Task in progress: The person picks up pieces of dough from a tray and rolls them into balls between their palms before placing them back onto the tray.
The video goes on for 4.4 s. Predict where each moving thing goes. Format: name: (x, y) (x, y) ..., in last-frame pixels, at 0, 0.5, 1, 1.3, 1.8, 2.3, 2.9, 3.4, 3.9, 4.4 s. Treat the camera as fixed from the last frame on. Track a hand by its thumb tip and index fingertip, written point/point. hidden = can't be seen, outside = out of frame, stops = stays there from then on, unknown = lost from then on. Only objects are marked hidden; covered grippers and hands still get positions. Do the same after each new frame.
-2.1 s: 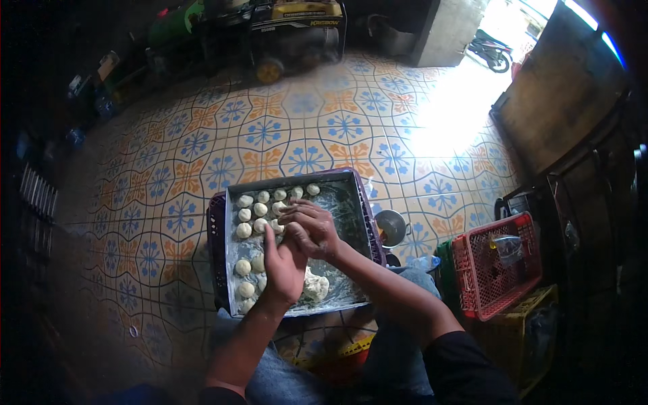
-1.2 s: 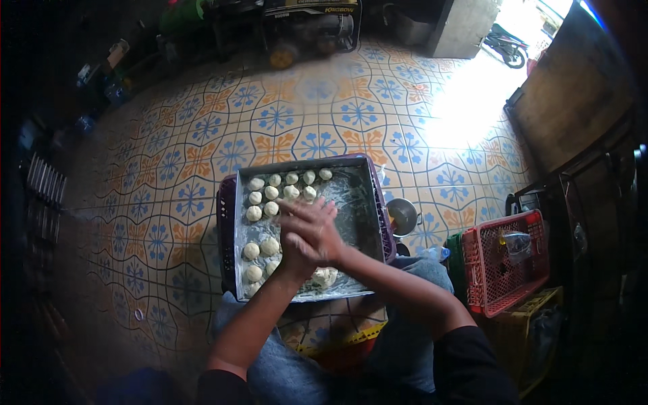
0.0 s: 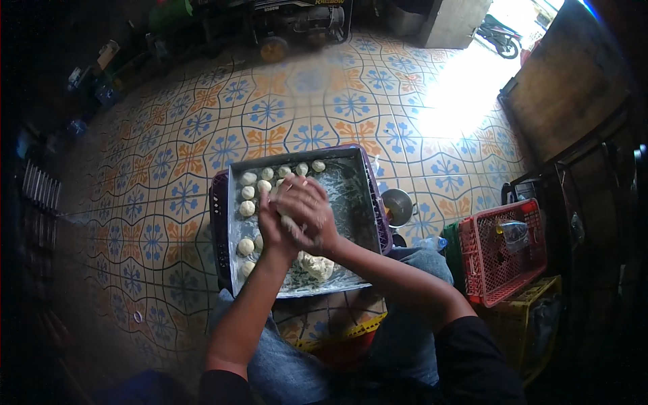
small dough ball: (288, 222) (337, 237) (331, 171) (323, 185) stops
small dough ball: (259, 242) (259, 242) (259, 242) (259, 242) (259, 242) (259, 242) (271, 239) (272, 236) (298, 237) (284, 222)
large lump of dough: (318, 265) (318, 265) (318, 265) (318, 265) (318, 265) (306, 256) (325, 268) stops
left hand: (260, 188)/(294, 176) (273, 181)/(266, 168) (239, 194)/(246, 186) (237, 197)/(241, 187) (247, 199)/(249, 188) (267, 214)/(260, 211) (274, 248)/(272, 230) (274, 237)/(274, 231) (300, 243)/(300, 231) (264, 212)/(265, 205)
right hand: (284, 219)/(278, 198) (327, 214)/(328, 222) (327, 166)/(327, 160) (334, 181)/(332, 171) (315, 238)/(315, 223) (308, 261)/(303, 251) (332, 273)/(327, 260) (322, 249)/(323, 227) (294, 213)/(295, 230) (299, 211)/(304, 228)

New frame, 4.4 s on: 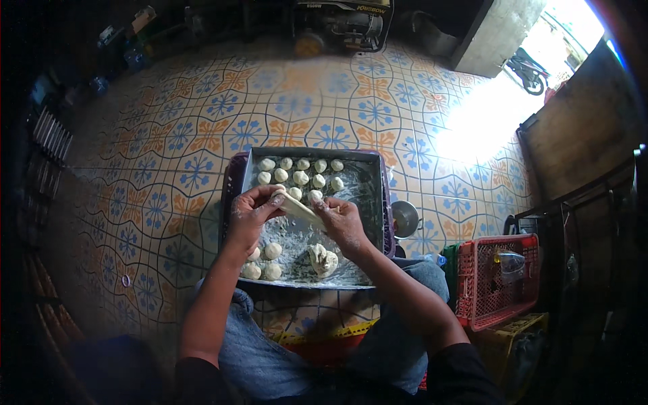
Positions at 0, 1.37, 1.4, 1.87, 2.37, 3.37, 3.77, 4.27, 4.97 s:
small dough ball: (299, 209) (344, 194) (345, 194) (331, 216) (315, 212) hidden hidden hidden hidden
left hand: (280, 197)/(282, 190) (309, 251)/(323, 238) (312, 256)/(327, 243) (309, 204)/(327, 204) (301, 185)/(323, 176) (292, 182)/(319, 178) (316, 197)/(340, 196) (311, 197)/(334, 188) (309, 194)/(331, 190)
right hand: (314, 201)/(315, 219) (345, 206)/(347, 192) (345, 206)/(348, 190) (323, 214)/(325, 212) (321, 203)/(305, 177) (299, 202)/(286, 187) (298, 231)/(286, 210) (299, 217)/(291, 186) (309, 206)/(302, 183)

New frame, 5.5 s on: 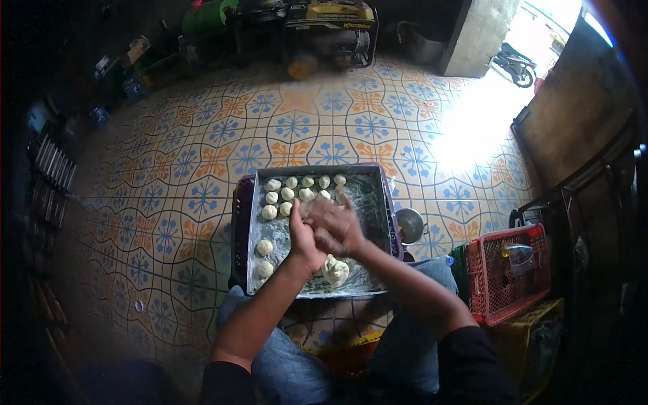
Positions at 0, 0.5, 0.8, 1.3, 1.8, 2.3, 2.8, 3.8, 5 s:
left hand: (297, 199)/(336, 201) (306, 201)/(328, 201) (340, 216)/(338, 207) (327, 201)/(339, 191) (312, 204)/(340, 202) (309, 198)/(344, 200) (326, 212)/(342, 207) (349, 199)/(352, 185) (345, 202)/(344, 184)
right hand: (319, 229)/(312, 200) (325, 203)/(323, 195) (338, 192)/(323, 201) (328, 193)/(321, 181) (320, 219)/(314, 204) (327, 214)/(322, 198) (320, 215)/(310, 205) (340, 199)/(315, 193) (349, 194)/(339, 184)

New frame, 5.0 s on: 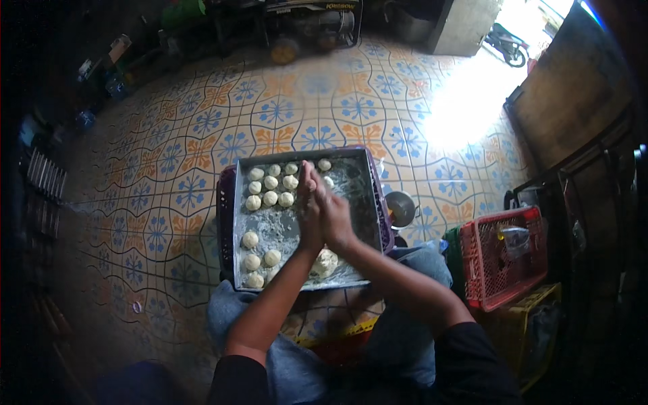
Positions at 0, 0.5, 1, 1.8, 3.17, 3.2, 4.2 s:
small dough ball: hidden hidden (330, 212) (319, 202) stops
small dough ball: (250, 240) (250, 240) (250, 240) (250, 240) (242, 240) (243, 240) (299, 305)
left hand: (319, 192)/(318, 173) (291, 188)/(315, 177) (287, 172)/(299, 163) (227, 207)/(231, 207) (230, 291)/(230, 286) (231, 289)/(230, 284) (290, 281)/(291, 286)
right hand: (324, 184)/(313, 173) (303, 197)/(288, 187) (333, 189)/(322, 197) (336, 197)/(341, 188) (251, 253)/(241, 240) (250, 252)/(242, 241) (317, 289)/(310, 279)

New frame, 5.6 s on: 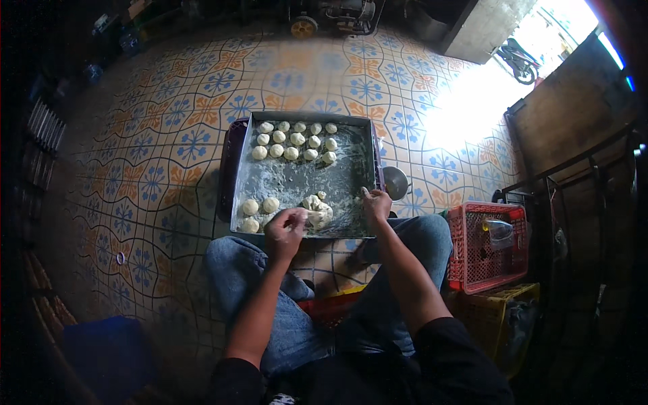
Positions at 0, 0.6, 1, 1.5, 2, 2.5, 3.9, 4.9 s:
small dough ball: (363, 193) (333, 193) (329, 193) (325, 225) hidden hidden hidden hidden
left hand: (304, 214)/(302, 210) (321, 221)/(319, 206) (316, 217)/(315, 212) (310, 208)/(317, 200) (313, 215)/(319, 222) (356, 141)/(346, 110) unknown
right hand: (364, 189)/(370, 194) (333, 196)/(333, 190) (331, 197)/(327, 191) (322, 213)/(313, 193) (315, 193)/(297, 188) (353, 121)/(330, 110) (294, 133)/(294, 106) (294, 142)/(294, 126)

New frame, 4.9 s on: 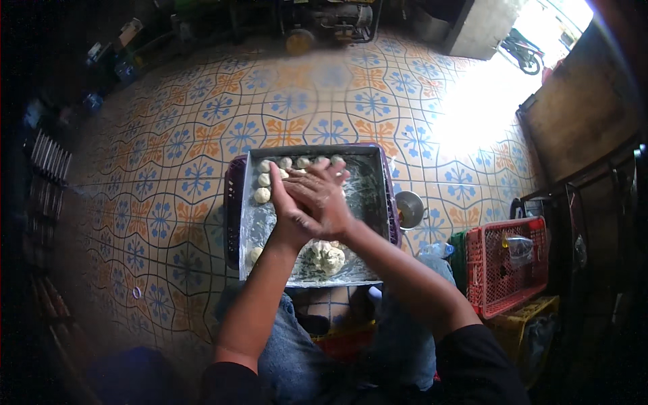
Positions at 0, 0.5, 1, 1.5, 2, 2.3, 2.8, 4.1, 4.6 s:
small dough ball: hidden (302, 197) (325, 191) (340, 191) (327, 189) (319, 188) hidden hidden (316, 197)
left hand: (277, 162)/(332, 158) (285, 170)/(348, 167) (290, 172)/(349, 175) (325, 172)/(366, 189) (281, 172)/(327, 170) (297, 186)/(326, 181) (297, 185)/(328, 176) (283, 164)/(307, 154) (302, 181)/(318, 181)
right hand: (287, 209)/(286, 186) (304, 189)/(301, 165) (315, 164)/(317, 172) (338, 141)/(332, 163) (294, 189)/(298, 183) (305, 177)/(310, 178) (290, 209)/(285, 194) (298, 182)/(298, 170) (322, 164)/(318, 150)

